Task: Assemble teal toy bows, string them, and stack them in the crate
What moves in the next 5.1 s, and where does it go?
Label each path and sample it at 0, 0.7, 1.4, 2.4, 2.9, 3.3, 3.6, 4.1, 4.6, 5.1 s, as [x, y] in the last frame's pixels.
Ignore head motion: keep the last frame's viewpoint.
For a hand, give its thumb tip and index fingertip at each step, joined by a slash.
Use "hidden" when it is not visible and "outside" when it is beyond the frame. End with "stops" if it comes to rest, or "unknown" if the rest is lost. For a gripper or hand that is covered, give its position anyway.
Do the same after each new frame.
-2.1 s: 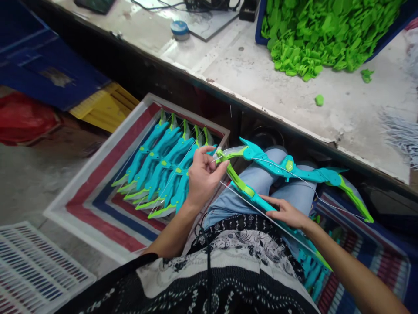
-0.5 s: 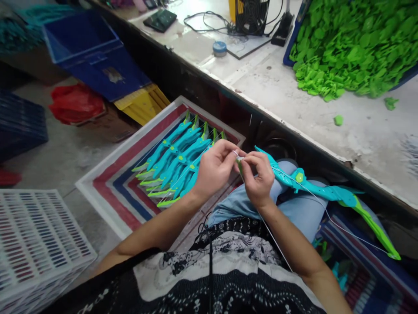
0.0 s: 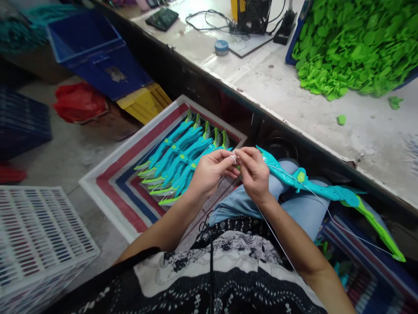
teal and green toy bow: [300, 179] [300, 179] [300, 179] [314, 179] [315, 182] [319, 198] [319, 203] [318, 205] [317, 205] [320, 209]
white bowstring: [278, 240] [248, 225] [237, 228] [242, 221] stops
white bowstring: [328, 211] [328, 211] [328, 211] [333, 203] [350, 208] [333, 191] [331, 193] [324, 195] [321, 196] [318, 197]
left hand: [242, 158]/[235, 159] [228, 173]/[226, 176] [215, 197]/[215, 202] [279, 168]/[279, 166] [294, 167]/[290, 168] [266, 140]/[259, 142] [265, 130]/[263, 132] [261, 127]/[261, 129] [259, 127]/[259, 129] [263, 126]/[261, 123]
right hand: [241, 160]/[231, 153] [231, 173]/[227, 176] [219, 190]/[218, 194] [279, 166]/[277, 168] [279, 178]/[280, 165] [296, 182]/[287, 174] [288, 188]/[282, 177] [287, 189]/[279, 179] [286, 189]/[280, 179] [288, 185]/[280, 179]

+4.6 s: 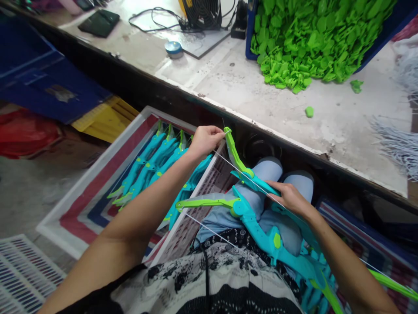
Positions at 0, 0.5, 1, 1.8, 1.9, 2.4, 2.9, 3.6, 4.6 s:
teal and green toy bow: [294, 212] [297, 217] [279, 205] [272, 207] [273, 206] [277, 207] [283, 210] [291, 209] [290, 204]
white bowstring: [291, 211] [291, 209] [273, 195] [251, 175] [251, 173] [284, 200] [297, 200] [312, 193] [312, 190]
left hand: [226, 135]/[226, 137] [231, 132]/[228, 130] [229, 131]/[225, 132] [224, 137]/[223, 139] [226, 138]/[229, 140] [223, 125]/[221, 126] [233, 126]/[227, 130] [237, 133]/[234, 132] [233, 138]/[236, 139]
right hand: [267, 194]/[260, 183] [268, 190]/[261, 183] [257, 164]/[252, 160] [255, 90]/[255, 98] [266, 78]/[262, 88] [228, 134]/[227, 137] [229, 128]/[222, 124] [236, 129]/[232, 133] [237, 133]/[233, 137]

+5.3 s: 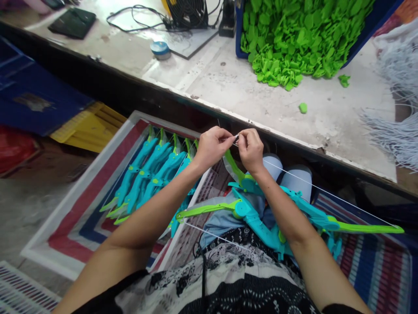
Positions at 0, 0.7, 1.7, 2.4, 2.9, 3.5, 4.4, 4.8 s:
teal and green toy bow: [281, 237] [281, 237] [281, 237] [281, 237] [281, 237] [285, 220] [286, 217] [290, 217]
teal and green toy bow: [294, 200] [284, 187] [290, 190] stops
white bowstring: [232, 243] [232, 243] [232, 243] [232, 243] [232, 243] [291, 213] [285, 188] [281, 188]
white bowstring: [317, 188] [304, 169] [286, 162] [284, 160] [284, 163] [291, 164] stops
small green plastic cap: [303, 107] [303, 107] [297, 191] [287, 193] stops
left hand: [233, 138]/[233, 140] [221, 137]/[222, 140] [295, 187]/[284, 185] [295, 191]/[287, 185] [297, 193]/[285, 186] [301, 198]/[298, 182] [284, 219]/[277, 211] [296, 220]/[285, 218]
right hand: [241, 135]/[238, 140] [274, 115]/[272, 116] [296, 191]/[296, 193] [288, 194]/[303, 189] [292, 207]/[297, 193] [309, 234]/[306, 233] [293, 92]/[289, 93] [310, 197]/[307, 198]

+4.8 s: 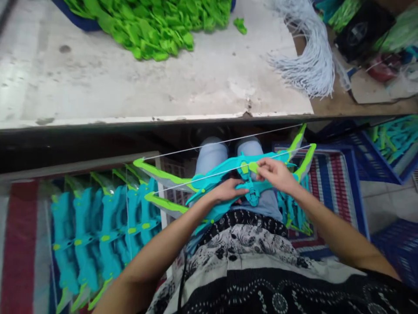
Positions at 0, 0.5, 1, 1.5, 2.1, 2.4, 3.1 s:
teal and green toy bow: [252, 189] [254, 190] [255, 192] [254, 181] [218, 195] [96, 274] [119, 238]
teal and green toy bow: [244, 165] [244, 165] [244, 165] [243, 163] [217, 180] [93, 255] [108, 237]
white bowstring: [229, 172] [236, 174] [238, 174] [249, 151] [218, 170] [48, 282] [88, 254]
white bowstring: [222, 142] [222, 142] [222, 142] [236, 143] [225, 155] [44, 270] [82, 254]
small green plastic cap: [253, 167] [254, 196] [254, 198] [254, 186] [218, 195] [92, 276] [118, 238]
left hand: [254, 192]/[249, 192] [255, 192]/[250, 191] [256, 194]/[246, 195] [236, 190]/[241, 169] [200, 203]/[206, 186] [101, 282]/[92, 270] [126, 240]/[115, 238]
right hand: [253, 167]/[254, 167] [256, 198]/[256, 196] [253, 201]/[260, 187] [258, 194]/[263, 176] [275, 191]/[281, 171] [224, 209]/[221, 196] [207, 202]/[204, 192]

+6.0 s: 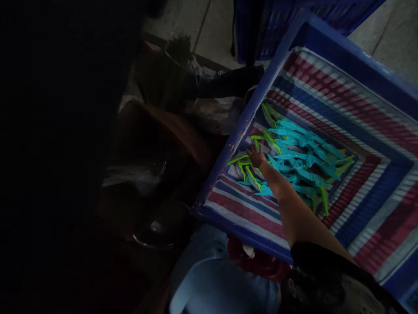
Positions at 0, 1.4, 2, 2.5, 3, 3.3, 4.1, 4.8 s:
right hand: [249, 160]/[248, 151] outside unknown

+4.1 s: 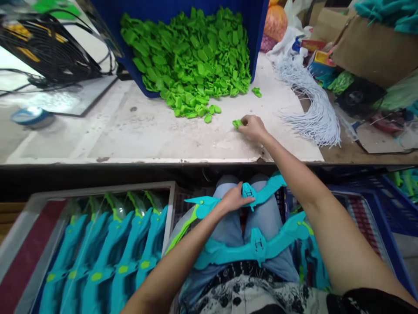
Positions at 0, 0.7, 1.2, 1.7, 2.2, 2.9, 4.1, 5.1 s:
small green plastic cap: [239, 123] [247, 126] [257, 200] [252, 196] [255, 194] [252, 197] stops
small green plastic cap: [235, 124] [241, 133] [241, 133] [241, 133] [241, 133] [239, 129] [262, 251] [261, 254]
left hand: [254, 199]/[246, 184] [256, 199]/[250, 191] [252, 190]/[253, 192] [254, 190]/[251, 194] [257, 194]/[249, 194] [254, 190]/[250, 187] [263, 243]/[258, 243] [265, 250]/[262, 246]
right hand: [240, 127]/[239, 126] [246, 128]/[248, 122] [255, 201]/[255, 196] [248, 199]/[251, 193] [249, 197]/[251, 191] [239, 129]/[237, 129] [261, 248]/[255, 248] [258, 253]/[256, 229]

